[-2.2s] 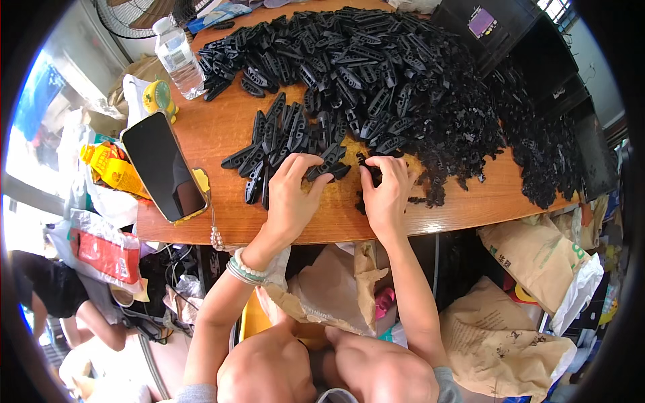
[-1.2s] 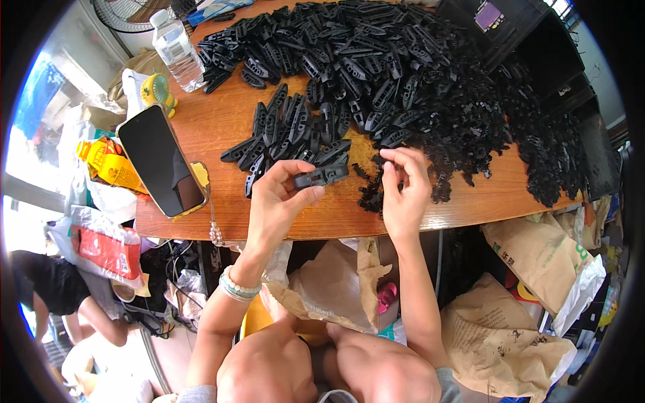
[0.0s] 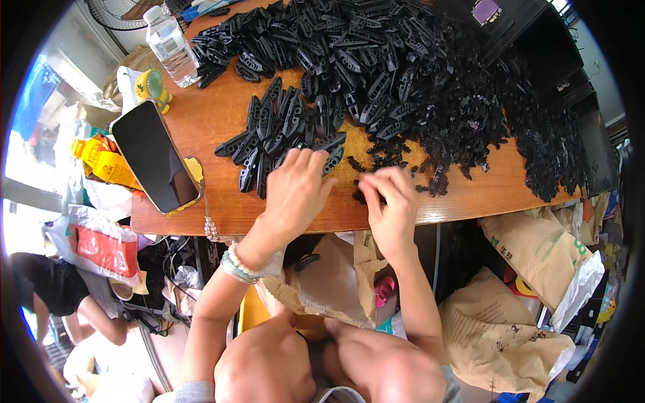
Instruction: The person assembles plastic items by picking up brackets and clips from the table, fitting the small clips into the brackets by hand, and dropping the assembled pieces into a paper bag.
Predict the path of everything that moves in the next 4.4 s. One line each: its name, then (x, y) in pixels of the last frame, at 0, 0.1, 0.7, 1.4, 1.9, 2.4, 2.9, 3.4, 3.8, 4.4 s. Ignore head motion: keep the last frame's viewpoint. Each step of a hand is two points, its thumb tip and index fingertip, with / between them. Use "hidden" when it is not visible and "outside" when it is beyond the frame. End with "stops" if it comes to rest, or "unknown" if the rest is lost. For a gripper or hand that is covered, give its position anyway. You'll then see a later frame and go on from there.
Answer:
black plastic bracket: (333, 159) (329, 155) (333, 192) (327, 215) (328, 255) hidden hidden hidden hidden hidden
black plastic bracket: (331, 143) (331, 143) (331, 143) (331, 143) (331, 143) (345, 163) (310, 184) (315, 195) (320, 202) (54, 180)
small black plastic clip: hidden hidden hidden hidden hidden (390, 148) (389, 152) (345, 180) (339, 197) hidden
left hand: (328, 176)/(324, 156) (326, 177)/(323, 157) (325, 202)/(321, 187) (327, 225)/(318, 205) (326, 200)/(316, 184) (327, 167)/(332, 160) (319, 188)/(311, 172) (321, 203)/(315, 187) (333, 208)/(327, 190) (77, 214)/(61, 187)
right hand: (359, 188)/(363, 180) (360, 175)/(363, 168) (352, 191)/(347, 175) (342, 224)/(344, 200) (345, 246)/(341, 238) (380, 146)/(385, 143) (392, 152)/(391, 145) (354, 184)/(356, 178) (345, 196)/(346, 188) (343, 207)/(358, 163)

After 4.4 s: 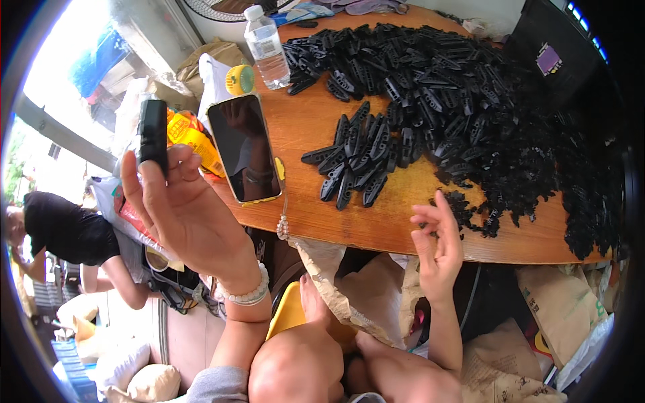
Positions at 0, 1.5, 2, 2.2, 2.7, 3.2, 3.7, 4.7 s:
black plastic bracket: (374, 188) (385, 200) (383, 213) (399, 230) (391, 236) (387, 237) (376, 272) hidden
black plastic bracket: hidden (352, 186) (352, 186) (352, 186) (352, 186) (352, 186) (352, 186) (377, 208)
small black plastic clip: hidden (453, 193) (423, 223) (404, 228) (402, 239) (398, 240) hidden hidden
left hand: (167, 177)/(151, 146) (374, 212)/(374, 206) (372, 224)/(373, 206) (388, 239)/(389, 221) (390, 243)/(389, 226) (391, 243)/(387, 231) (364, 225)/(355, 203) (355, 202)/(363, 197)
right hand: (413, 231)/(433, 194) (454, 197)/(458, 190) (426, 231)/(428, 217) (405, 241)/(409, 231) (403, 245)/(410, 236) (398, 251)/(405, 235) (394, 268)/(391, 255) (466, 207)/(470, 204)

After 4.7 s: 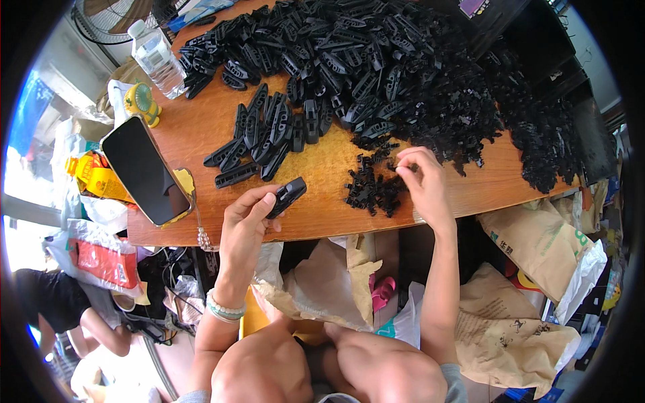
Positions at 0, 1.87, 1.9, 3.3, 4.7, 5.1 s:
black plastic bracket: (237, 175) (241, 182) (241, 182) (309, 226) hidden hidden
black plastic bracket: (275, 162) (275, 162) (275, 162) (275, 162) (294, 196) (310, 221)
small black plastic clip: hidden hidden hidden hidden (373, 161) (331, 217)
left hand: (269, 195)/(278, 187) (236, 191)/(233, 176) (237, 191)/(234, 177) (317, 236)/(310, 216) (292, 207)/(285, 190) (318, 233)/(313, 210)
right hand: (400, 168)/(403, 164) (391, 167)/(389, 160) (393, 163)/(390, 157) (336, 237)/(332, 227) (373, 165)/(371, 160) (333, 221)/(342, 213)

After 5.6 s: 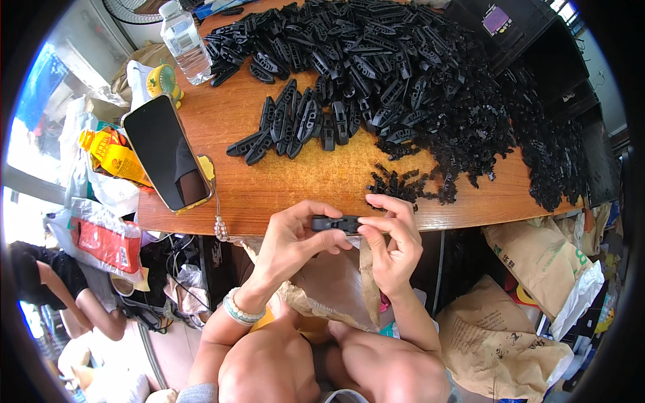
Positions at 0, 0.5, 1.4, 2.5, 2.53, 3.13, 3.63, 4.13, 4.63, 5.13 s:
black plastic bracket: hidden hidden (306, 151) (334, 231) (334, 231) (336, 237) hidden hidden hidden hidden
black plastic bracket: (328, 132) (328, 132) (328, 132) (328, 132) (328, 132) (328, 132) (319, 159) (347, 207) (345, 219) (349, 243)
small black plastic clip: hidden hidden hidden hidden hidden hidden (395, 160) (391, 187) (357, 218) hidden
left hand: (339, 232)/(336, 216) (334, 237)/(333, 222) (303, 166)/(301, 136) (344, 244)/(343, 216) (344, 245)/(342, 218) (343, 247)/(344, 228) (318, 166)/(300, 163) (343, 219)/(340, 198) (345, 228)/(344, 209) (328, 230)/(324, 203)
right hand: (357, 226)/(363, 222) (346, 237)/(352, 217) (388, 169)/(393, 165) (356, 236)/(358, 227) (357, 236)/(358, 227) (354, 247)/(355, 229) (394, 162)/(396, 154) (397, 186)/(392, 173) (362, 223)/(364, 210) (354, 245)/(353, 230)

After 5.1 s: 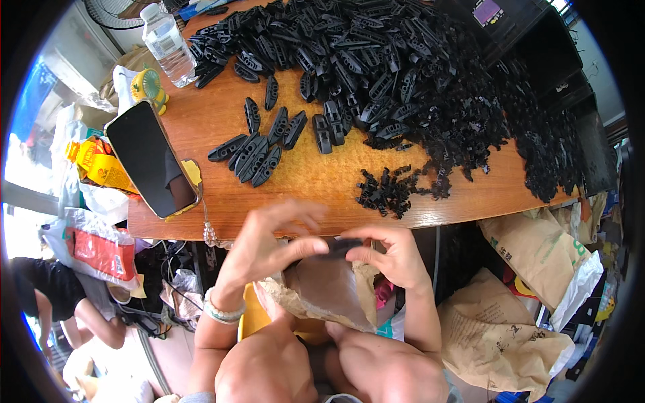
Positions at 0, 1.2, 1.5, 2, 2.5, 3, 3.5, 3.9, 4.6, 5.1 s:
black plastic bracket: (321, 134) (311, 195) (320, 208) (321, 225) (322, 232) hidden hidden hidden hidden hidden
black plastic bracket: hidden (253, 163) (253, 163) (253, 163) (253, 163) (259, 158) (311, 200) (334, 214) (324, 224) (317, 275)
small black plastic clip: hidden (383, 164) (355, 200) (337, 221) hidden hidden hidden hidden hidden hidden
small black plastic clip: hidden hidden hidden hidden hidden (382, 144) (396, 149) (348, 206) hidden hidden
left hand: (320, 232)/(314, 204) (299, 201)/(301, 186) (319, 221)/(317, 197) (330, 229)/(325, 212) (324, 234)/(319, 216) (259, 162)/(247, 151) (312, 210)/(307, 192) (340, 229)/(325, 214) (329, 230)/(329, 213) (288, 205)/(279, 187)
right hand: (348, 246)/(346, 231) (383, 170)/(392, 164) (357, 205)/(355, 193) (349, 224)/(346, 217) (340, 238)/(343, 223) (388, 147)/(389, 141) (394, 150)/(397, 144) (353, 211)/(351, 204) (343, 228)/(348, 208) (353, 234)/(348, 225)

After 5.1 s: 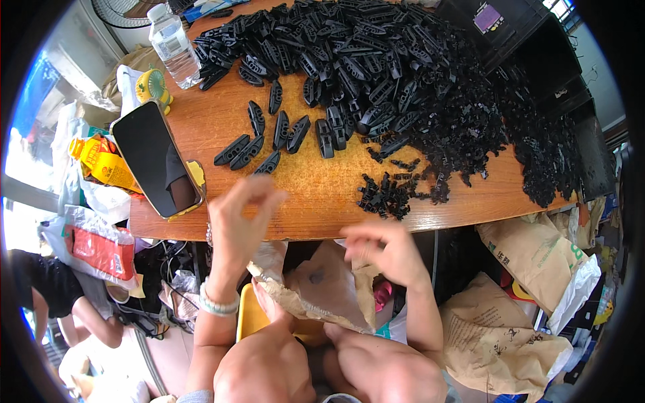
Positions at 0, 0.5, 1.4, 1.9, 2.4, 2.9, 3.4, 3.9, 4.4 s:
black plastic bracket: (267, 165) (302, 194) (331, 235) (337, 229) (335, 231) hidden hidden hidden hidden
black plastic bracket: (324, 139) (324, 139) (324, 139) (324, 139) (324, 139) (319, 133) (316, 165) (332, 213) (329, 216)
small black plastic clip: hidden (370, 163) (358, 203) (350, 229) hidden hidden hidden hidden hidden
small black plastic clip: hidden hidden hidden hidden hidden (398, 166) (392, 185) (347, 209) hidden
left hand: (287, 208)/(278, 190) (292, 200)/(294, 184) (330, 242)/(317, 204) (334, 239)/(310, 221) (330, 240)/(309, 222) (322, 142)/(301, 143) (305, 179)/(294, 166) (332, 229)/(332, 204) (326, 226)/(326, 209)
right hand: (351, 237)/(346, 228) (371, 161)/(370, 156) (437, 246)/(431, 251) (360, 232)/(363, 223) (343, 248)/(344, 223) (395, 166)/(395, 160) (403, 181)/(394, 171) (351, 215)/(351, 204) (343, 228)/(345, 207)

